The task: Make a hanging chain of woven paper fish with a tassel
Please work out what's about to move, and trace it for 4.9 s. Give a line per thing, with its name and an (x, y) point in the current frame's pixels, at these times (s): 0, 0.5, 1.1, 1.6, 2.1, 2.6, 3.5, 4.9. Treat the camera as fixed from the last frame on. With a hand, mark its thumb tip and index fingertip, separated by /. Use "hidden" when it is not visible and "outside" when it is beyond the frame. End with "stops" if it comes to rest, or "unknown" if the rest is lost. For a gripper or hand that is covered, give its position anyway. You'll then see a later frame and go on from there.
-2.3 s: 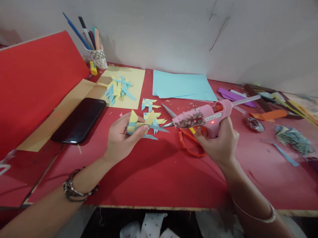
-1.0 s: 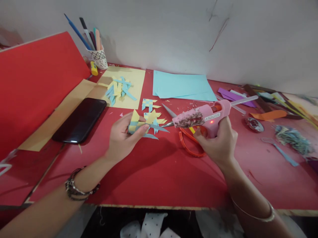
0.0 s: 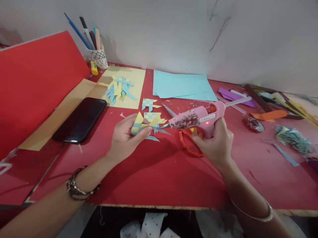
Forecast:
pink hot glue gun: (202, 118) (200, 118) (203, 117) (205, 116) (219, 118) (230, 120) stops
woven paper fish with long fins: (144, 126) (144, 127) (143, 126) (142, 122) (128, 110) (121, 104) (129, 109) (152, 128)
woven yellow and blue paper fish: (152, 117) (152, 117) (152, 117) (152, 117) (152, 117) (152, 117) (164, 123) (176, 129)
woven yellow and blue paper fish: hidden hidden hidden hidden (151, 126) (151, 126) (164, 129) hidden
left hand: (150, 126)/(148, 129) (151, 128)/(149, 131) (148, 126)/(147, 129) (146, 122)/(144, 124) (133, 108)/(132, 108) (125, 102)/(125, 102) (134, 108)/(133, 109) (158, 131)/(154, 132)

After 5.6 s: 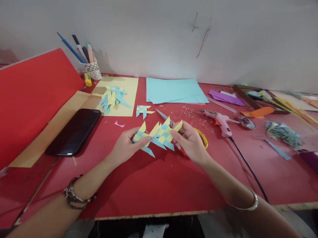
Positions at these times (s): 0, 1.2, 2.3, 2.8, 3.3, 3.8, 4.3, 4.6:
left hand: (152, 138)/(149, 137) (151, 138)/(150, 137) (153, 140)/(151, 139) (153, 140)/(150, 140) (154, 142)/(150, 142) stops
right hand: (171, 131)/(174, 134) (169, 135)/(171, 135) (164, 140)/(166, 144) (163, 140)/(166, 143) (162, 142)/(164, 144) stops

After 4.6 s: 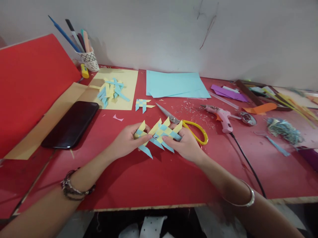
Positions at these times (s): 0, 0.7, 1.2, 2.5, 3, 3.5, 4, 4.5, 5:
woven yellow and blue paper fish: (163, 131) (163, 132) (163, 132) (162, 132) (163, 133) (164, 133) (169, 130) (159, 140) (148, 145)
left hand: (153, 134)/(147, 137) (154, 137)/(147, 138) (153, 136)/(149, 138) (154, 135)/(151, 138) (154, 135)/(153, 139) (154, 133)/(153, 136) (150, 130)/(147, 134) (144, 124)/(138, 128) (146, 130)/(142, 125)
right hand: (162, 137)/(164, 138) (161, 138)/(163, 137) (161, 139)/(160, 138) (160, 140)/(160, 138) (158, 136)/(158, 137) (159, 135)/(160, 137) (165, 132)/(163, 129) (159, 143)/(160, 128) (191, 116)/(188, 116)

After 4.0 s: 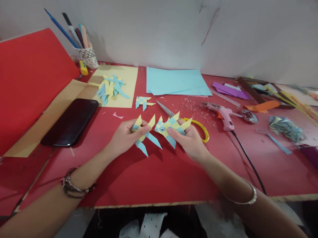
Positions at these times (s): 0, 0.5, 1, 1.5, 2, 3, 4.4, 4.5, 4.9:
pink hot glue gun: (224, 112) (224, 112) (224, 112) (225, 111) (219, 97) (188, 113) (189, 111) (189, 111) (192, 110)
woven paper fish with long fins: (143, 130) (138, 130) (140, 128) (138, 121) (140, 124) (146, 132) stops
woven yellow and blue paper fish: (170, 128) (160, 137) (149, 142) stops
left hand: (150, 127)/(147, 132) (145, 122)/(139, 126) (146, 127)/(142, 123) (146, 119)/(140, 126) (146, 124)/(141, 137) (152, 132)/(146, 146) stops
right hand: (165, 130)/(164, 127) (160, 141)/(161, 126) (192, 114)/(189, 114) (223, 118)/(232, 122) (215, 108)/(217, 113) (187, 129)/(192, 117) (189, 127)/(194, 115) stops

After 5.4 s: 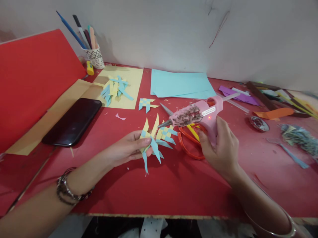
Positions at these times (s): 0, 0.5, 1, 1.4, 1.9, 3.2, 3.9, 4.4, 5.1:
pink hot glue gun: (201, 113) (205, 112) (200, 117) (198, 117) (197, 117) (200, 117) (201, 117) (217, 118) (235, 118)
woven paper fish with long fins: (150, 138) (151, 137) (147, 134) (148, 134) (147, 134) (143, 131) (140, 126) (136, 122) (131, 115)
woven yellow and blue paper fish: (152, 149) (152, 149) (152, 149) (152, 149) (152, 149) (152, 149) (152, 149) (152, 149) (146, 143)
left hand: (155, 139)/(149, 149) (156, 138)/(147, 146) (157, 138)/(146, 132) (156, 140)/(147, 132) (156, 141)/(147, 132) (152, 134)/(145, 130) (147, 132)/(140, 126) (143, 126)/(135, 122) (138, 114)/(135, 118)

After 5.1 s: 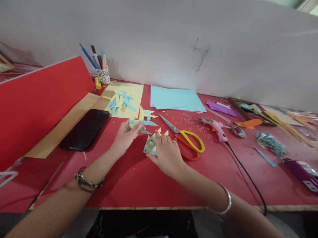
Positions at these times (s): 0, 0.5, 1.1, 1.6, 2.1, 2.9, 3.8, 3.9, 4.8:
woven paper fish with long fins: (138, 123) (141, 125) (144, 128) (147, 132) (150, 135) (152, 137) stops
woven yellow and blue paper fish: (151, 145) (159, 143) (166, 143) (175, 130) (173, 132) (171, 135) (169, 136) stops
left hand: (144, 122)/(141, 126) (148, 126)/(142, 128) (149, 130)/(144, 133) (152, 134)/(149, 132) (155, 138)/(153, 139) (157, 139)/(154, 139) (157, 140)/(156, 139) (157, 140)/(156, 139) (158, 142)/(156, 143)
right hand: (148, 154)/(154, 133) (164, 139)/(160, 141) (171, 141)/(167, 139) (180, 130)/(183, 134) (178, 131)/(181, 136) (172, 138)/(170, 138) (170, 139)/(170, 139) (169, 141)/(169, 140) (166, 142)/(166, 145)

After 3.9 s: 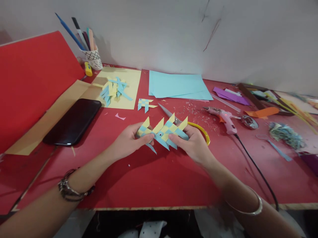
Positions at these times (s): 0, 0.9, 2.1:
right hand: (168, 135)/(169, 134) (165, 136)/(166, 140) (164, 139)/(166, 143)

